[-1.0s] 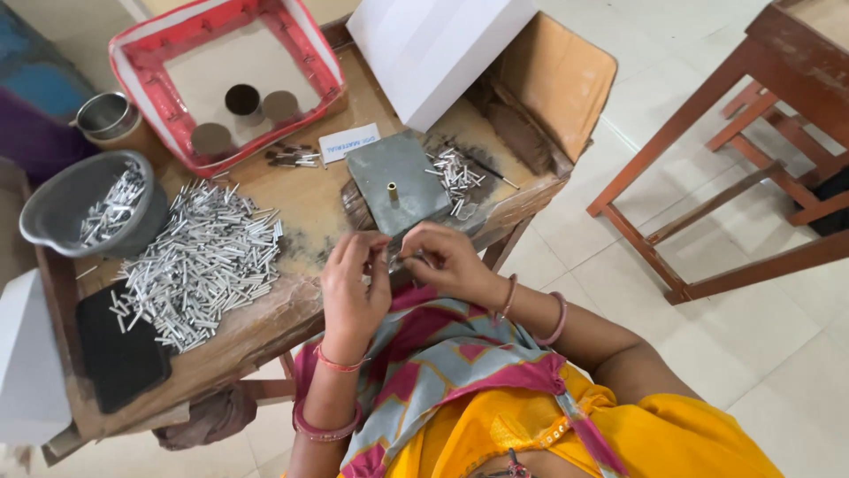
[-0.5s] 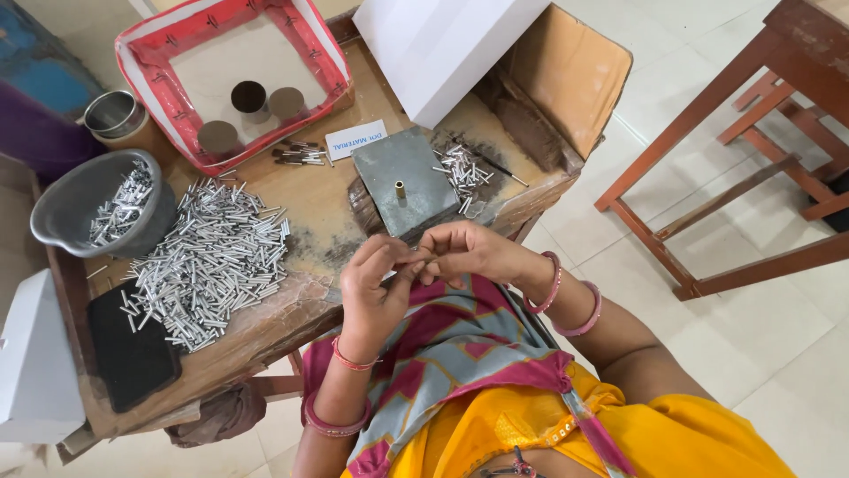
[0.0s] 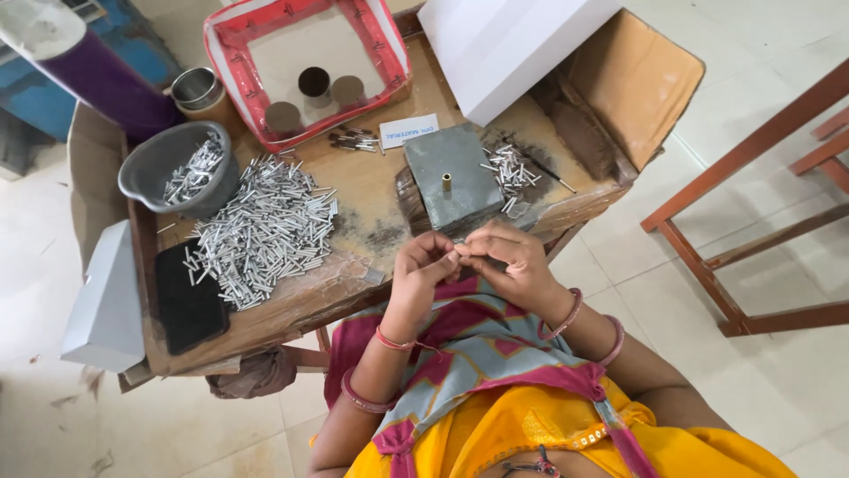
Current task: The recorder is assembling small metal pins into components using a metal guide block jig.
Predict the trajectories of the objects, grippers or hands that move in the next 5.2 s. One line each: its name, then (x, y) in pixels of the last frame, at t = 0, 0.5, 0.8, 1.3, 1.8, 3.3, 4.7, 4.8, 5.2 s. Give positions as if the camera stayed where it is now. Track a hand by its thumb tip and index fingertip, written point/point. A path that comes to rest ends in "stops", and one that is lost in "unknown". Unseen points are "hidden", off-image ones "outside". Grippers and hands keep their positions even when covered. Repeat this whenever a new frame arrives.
small silver metal pin: hidden hidden hidden (424, 267) (471, 248) (482, 257) (480, 253) stops
left hand: (452, 254)/(451, 255) (344, 228)/(338, 219) (339, 229)/(338, 221) (439, 239)/(442, 236) (479, 247)/(475, 239) (472, 260)/(480, 255) (476, 261)/(465, 259) stops
right hand: (465, 261)/(464, 249) (481, 246)/(481, 241) (478, 248)/(477, 241) (473, 246)/(473, 248) (484, 240)/(477, 241) (488, 265)/(477, 256) (496, 260)/(490, 254) (493, 260)/(489, 252) (497, 258)/(485, 244)

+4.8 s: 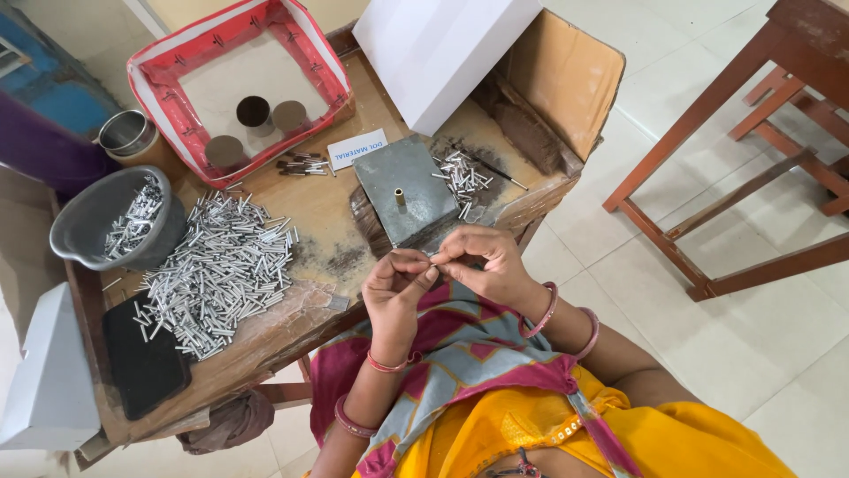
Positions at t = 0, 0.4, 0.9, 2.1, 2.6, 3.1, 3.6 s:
small silver metal pin: (432, 263) (429, 258) (439, 263) (447, 272) (448, 271) (449, 276) (443, 271)
left hand: (433, 271)/(421, 270) (428, 269)/(421, 267) (431, 268)/(424, 269) (436, 273)/(436, 281) stops
right hand: (447, 266)/(441, 260) (448, 264)/(434, 253) (452, 269)/(448, 256) (462, 277)/(464, 271) (460, 278)/(462, 271) (462, 281)/(464, 274) (454, 279)/(455, 270)

